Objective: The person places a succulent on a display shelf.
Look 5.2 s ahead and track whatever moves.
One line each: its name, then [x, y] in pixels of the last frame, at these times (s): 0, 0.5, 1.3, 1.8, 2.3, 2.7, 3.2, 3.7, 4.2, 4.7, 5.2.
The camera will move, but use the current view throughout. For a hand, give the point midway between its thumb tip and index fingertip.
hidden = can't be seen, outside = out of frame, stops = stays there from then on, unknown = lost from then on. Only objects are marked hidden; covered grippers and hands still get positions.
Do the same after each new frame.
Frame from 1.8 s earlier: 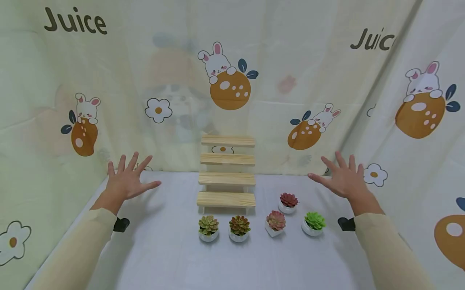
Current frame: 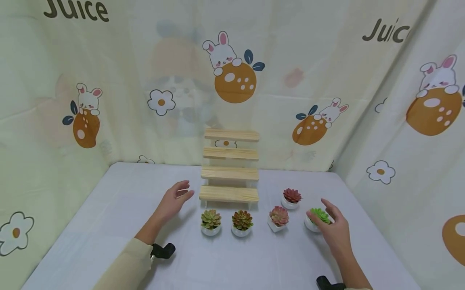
bright green succulent in round white pot: [316, 220] [316, 220] [318, 220] [318, 219] [318, 216] [316, 211] [307, 200] [289, 190] [270, 180] [257, 170] [245, 158]
left hand: [201, 184] [210, 185] [214, 188] stops
right hand: [320, 203] [320, 211] [319, 216] [319, 216] [319, 213] [317, 207] [308, 196] [291, 187] [273, 178] [261, 168] [250, 157]

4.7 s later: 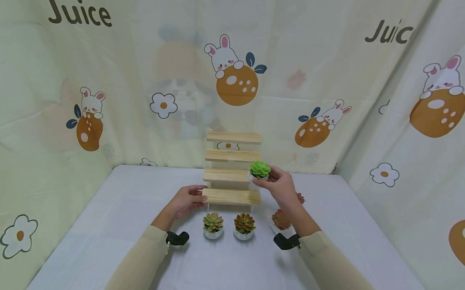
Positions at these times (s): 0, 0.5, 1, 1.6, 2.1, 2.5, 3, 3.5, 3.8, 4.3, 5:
bright green succulent in round white pot: [259, 172] [247, 161] [237, 148] [229, 131] [224, 128] stops
right hand: [263, 170] [252, 160] [242, 148] [235, 133] [231, 130] [230, 129] [229, 130] [237, 129] [242, 132] [259, 147] [288, 175]

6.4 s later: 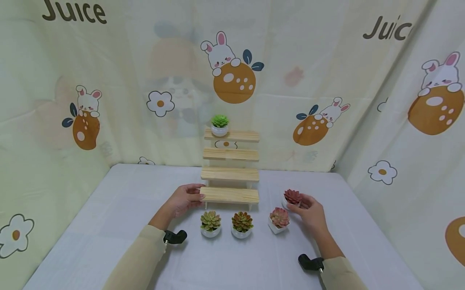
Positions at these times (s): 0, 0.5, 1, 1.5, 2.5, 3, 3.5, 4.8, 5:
dark red succulent in round white pot: [292, 200] [292, 200] [292, 200] [292, 199] [292, 200] [291, 196] [285, 181] [256, 148] [253, 144]
right hand: [299, 198] [298, 197] [297, 197] [298, 198] [297, 197] [295, 193] [290, 177] [262, 147] [259, 143]

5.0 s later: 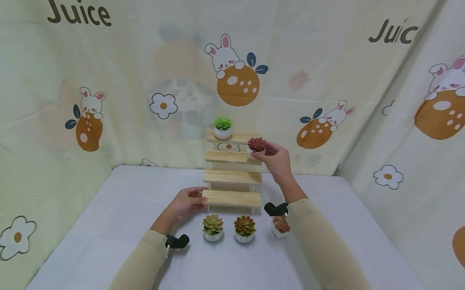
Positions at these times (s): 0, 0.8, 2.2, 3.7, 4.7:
dark red succulent in round white pot: [256, 147] [251, 133] stops
right hand: [262, 146] [257, 133] [257, 131] [271, 166] [289, 196]

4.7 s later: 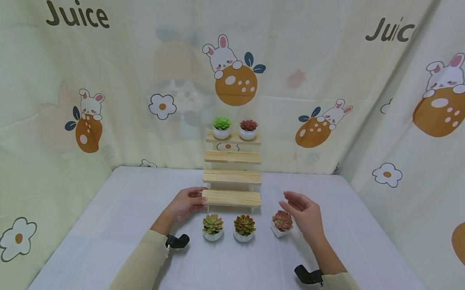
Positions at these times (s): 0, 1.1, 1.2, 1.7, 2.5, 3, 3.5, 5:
pink succulent in square white pot: [282, 223] [282, 223] [282, 223] [282, 224] [281, 224] [281, 224] [281, 222] [260, 183]
right hand: [288, 195] [286, 217] [285, 218] [285, 221] [286, 223] [286, 223] [285, 220] [266, 184]

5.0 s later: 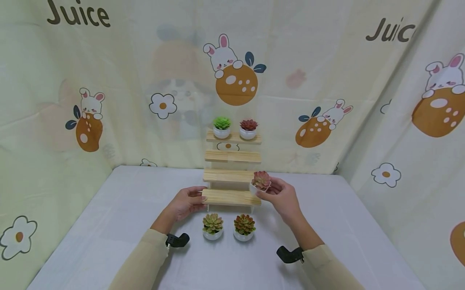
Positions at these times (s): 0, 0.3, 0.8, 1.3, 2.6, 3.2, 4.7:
pink succulent in square white pot: [260, 183] [253, 178] [240, 166] [232, 156] [222, 147] stops
right hand: [267, 183] [260, 178] [248, 167] [241, 158] [231, 148] [231, 147] [252, 186]

